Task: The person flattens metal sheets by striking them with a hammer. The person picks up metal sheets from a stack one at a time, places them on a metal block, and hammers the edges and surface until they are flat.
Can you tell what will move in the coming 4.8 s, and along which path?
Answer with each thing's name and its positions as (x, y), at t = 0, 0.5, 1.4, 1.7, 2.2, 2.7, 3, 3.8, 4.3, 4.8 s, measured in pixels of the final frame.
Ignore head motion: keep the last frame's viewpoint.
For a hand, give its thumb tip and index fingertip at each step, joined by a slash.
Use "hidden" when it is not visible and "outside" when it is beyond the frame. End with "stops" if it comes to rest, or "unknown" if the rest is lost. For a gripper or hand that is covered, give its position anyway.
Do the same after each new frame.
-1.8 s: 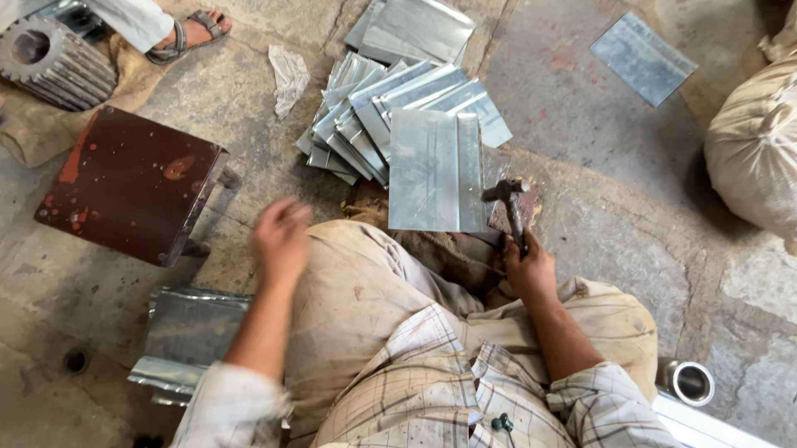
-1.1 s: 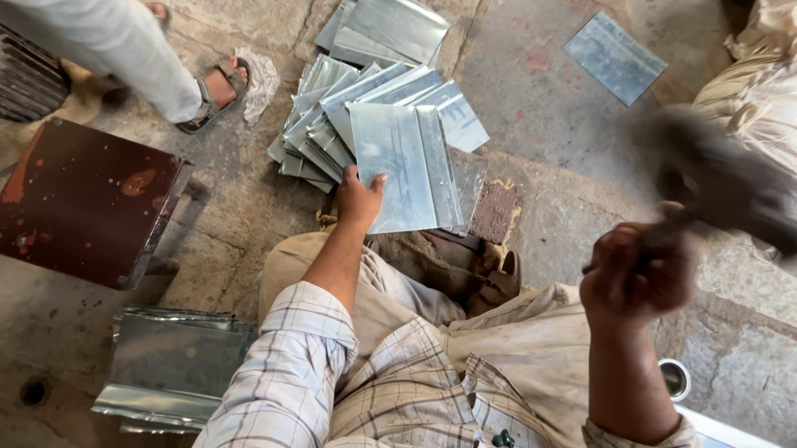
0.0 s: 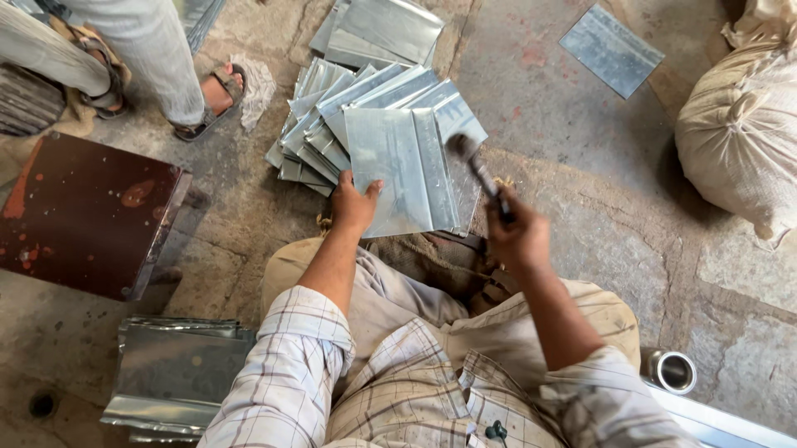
steel hammer: (481, 173) (472, 212) (479, 235) (549, 194) (477, 228) (566, 222) (507, 184) (597, 148) (504, 175) (478, 221)
seamed galvanized metal sheet: (401, 171) (401, 169) (396, 169) (410, 194) (410, 198) (409, 198) (408, 197) (413, 198) stops
left hand: (381, 181)/(352, 173) (384, 182)/(351, 171) (381, 182)/(350, 172) (387, 202)/(364, 186) (387, 203)/(361, 172) stops
right hand: (492, 208)/(501, 192) (483, 237)/(487, 230) (495, 266)/(500, 245) (538, 233)/(547, 230) (486, 258)/(491, 246) (541, 245)/(541, 246) (515, 225)/(517, 219) (572, 205)/(578, 200) (514, 223)/(526, 201) (491, 247)/(494, 237)

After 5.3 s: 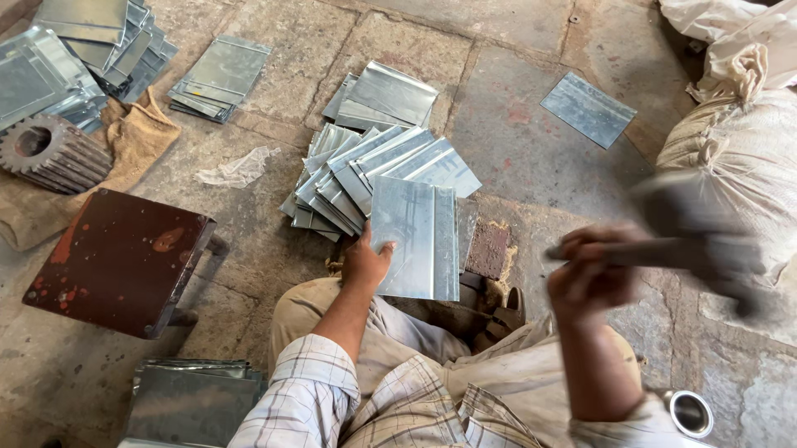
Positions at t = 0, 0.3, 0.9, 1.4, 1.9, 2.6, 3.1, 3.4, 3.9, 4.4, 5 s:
steel hammer: (666, 253) (498, 216) (475, 233) (592, 230) (611, 160) (618, 169) (539, 149) (569, 210) (608, 145) (519, 173) (491, 201)
right hand: (575, 247)/(579, 236) (506, 253)/(512, 242) (486, 268)/(493, 257) (541, 245)/(539, 251) (566, 212)/(568, 213) (568, 212)/(577, 208) (536, 207)/(557, 183) (520, 246)/(528, 235) (565, 197)/(572, 191) (519, 224)/(529, 210) (501, 245)/(513, 222)

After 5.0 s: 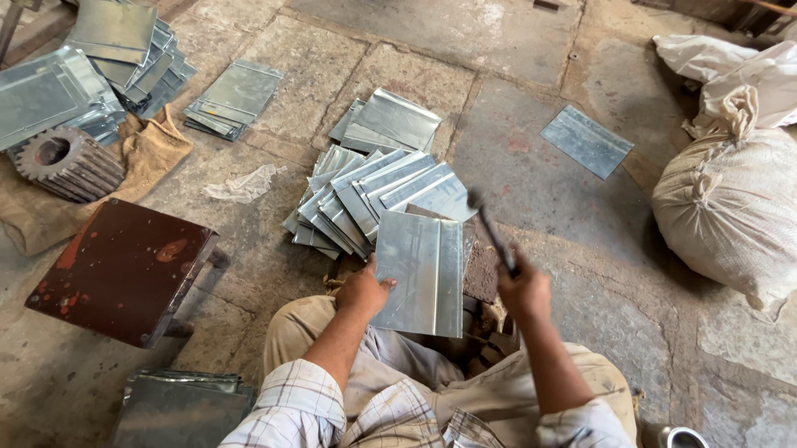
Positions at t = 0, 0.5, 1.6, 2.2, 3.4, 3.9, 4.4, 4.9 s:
steel hammer: (491, 229) (480, 239) (536, 289) (541, 264) (453, 259) (462, 286) (509, 295) (643, 313)
seamed galvanized metal sheet: (418, 274) (420, 275) (474, 203) (437, 255) (413, 233) stops
left hand: (395, 283)/(371, 255) (395, 283)/(371, 254) (409, 232)/(408, 225) (408, 267)/(404, 288) (395, 246)/(368, 249) stops
right hand: (500, 272)/(512, 249) (490, 275)/(495, 259) (524, 310)/(523, 310) (526, 302)/(528, 297) (471, 287)/(479, 260) (472, 307)/(475, 291) (489, 305)/(492, 290) (567, 306)/(569, 288)

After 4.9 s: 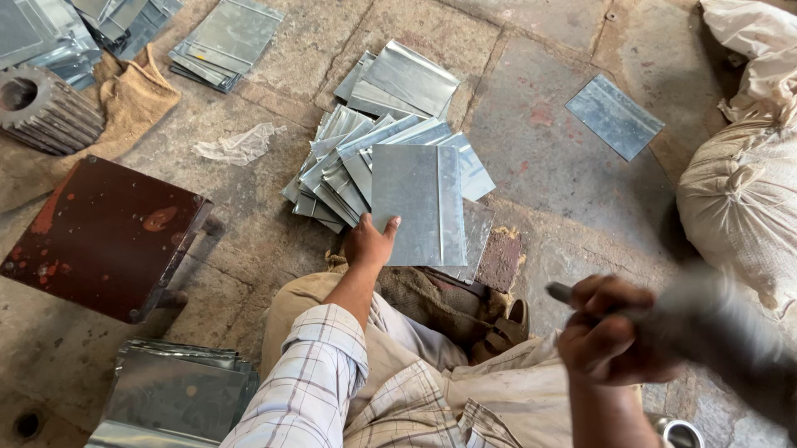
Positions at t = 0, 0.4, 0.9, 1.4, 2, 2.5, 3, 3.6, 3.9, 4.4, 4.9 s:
steel hammer: (685, 333) (492, 230) (461, 270) (604, 329) (666, 330) (577, 223) (487, 238) (470, 258) (723, 236) (507, 221) (471, 264)
seamed galvanized metal sheet: (418, 205) (419, 205) (418, 208) (421, 210) (422, 212) (422, 216) (421, 217) (420, 222) (424, 225) stops
left hand: (399, 220)/(368, 221) (398, 218)/(366, 217) (399, 220)/(366, 217) (402, 223)/(369, 219) (401, 225)/(372, 225) (401, 227)/(370, 224) (400, 227)/(370, 223) (399, 231)/(370, 227) stops
right hand: (597, 314)/(602, 295) (500, 273)/(508, 249) (470, 290)/(474, 274) (562, 299)/(559, 281) (572, 311)/(579, 294) (563, 273)/(573, 245) (490, 278)/(500, 264) (476, 286)/(482, 272) (644, 294)/(650, 277) (510, 265)/(522, 247) (488, 294)/(491, 280)

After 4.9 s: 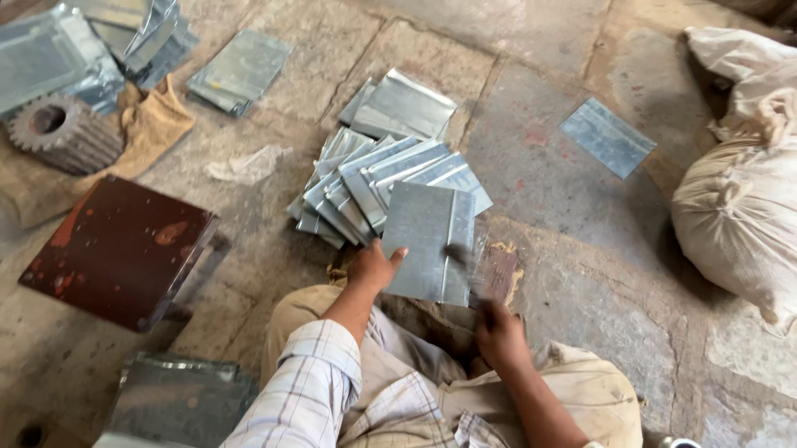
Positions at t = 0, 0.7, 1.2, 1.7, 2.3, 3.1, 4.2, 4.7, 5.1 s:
steel hammer: (473, 276) (480, 274) (713, 345) (596, 203) (508, 226) (565, 200) (510, 261) (757, 255) (516, 217)
seamed galvanized metal sheet: (427, 243) (430, 246) (432, 248) (430, 251) (432, 250) (432, 259) stops
left hand: (405, 251)/(377, 245) (408, 252)/(379, 245) (409, 254)/(380, 249) (408, 257)/(379, 249) (409, 257)/(381, 236) (412, 266)/(387, 230) stops
right hand: (490, 305)/(493, 291) (483, 310)/(485, 302) (634, 310)/(660, 291) (581, 268)/(596, 255) (514, 273)/(525, 254) (560, 259)/(566, 248) (512, 288)/(507, 283) (632, 284)/(626, 261) (522, 259)/(528, 265)

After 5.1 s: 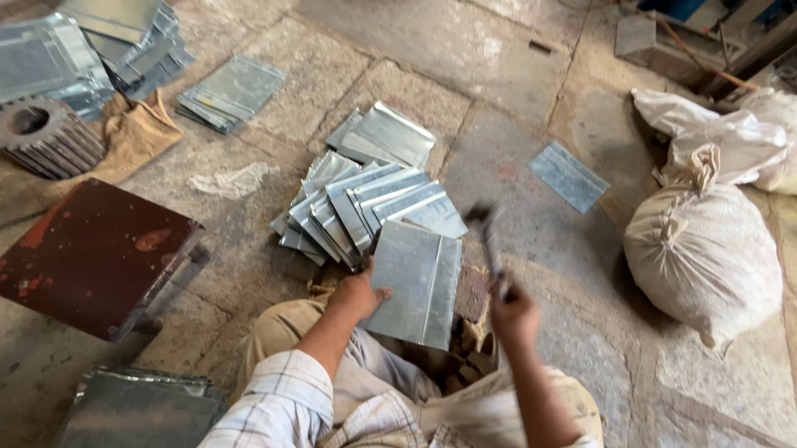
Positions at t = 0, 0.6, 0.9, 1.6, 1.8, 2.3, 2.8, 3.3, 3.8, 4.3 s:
steel hammer: (489, 245) (457, 276) (596, 204) (547, 204) (609, 298) (574, 201) (466, 253) (470, 251) (469, 261) (479, 262)
right hand: (494, 285)/(499, 291) (468, 309)/(473, 297) (576, 267)/(575, 244) (538, 262)/(540, 250) (544, 301)/(544, 283) (561, 263)/(552, 268) (469, 291)/(482, 277) (470, 282)/(479, 263) (471, 296)/(478, 280) (479, 294)/(483, 286)

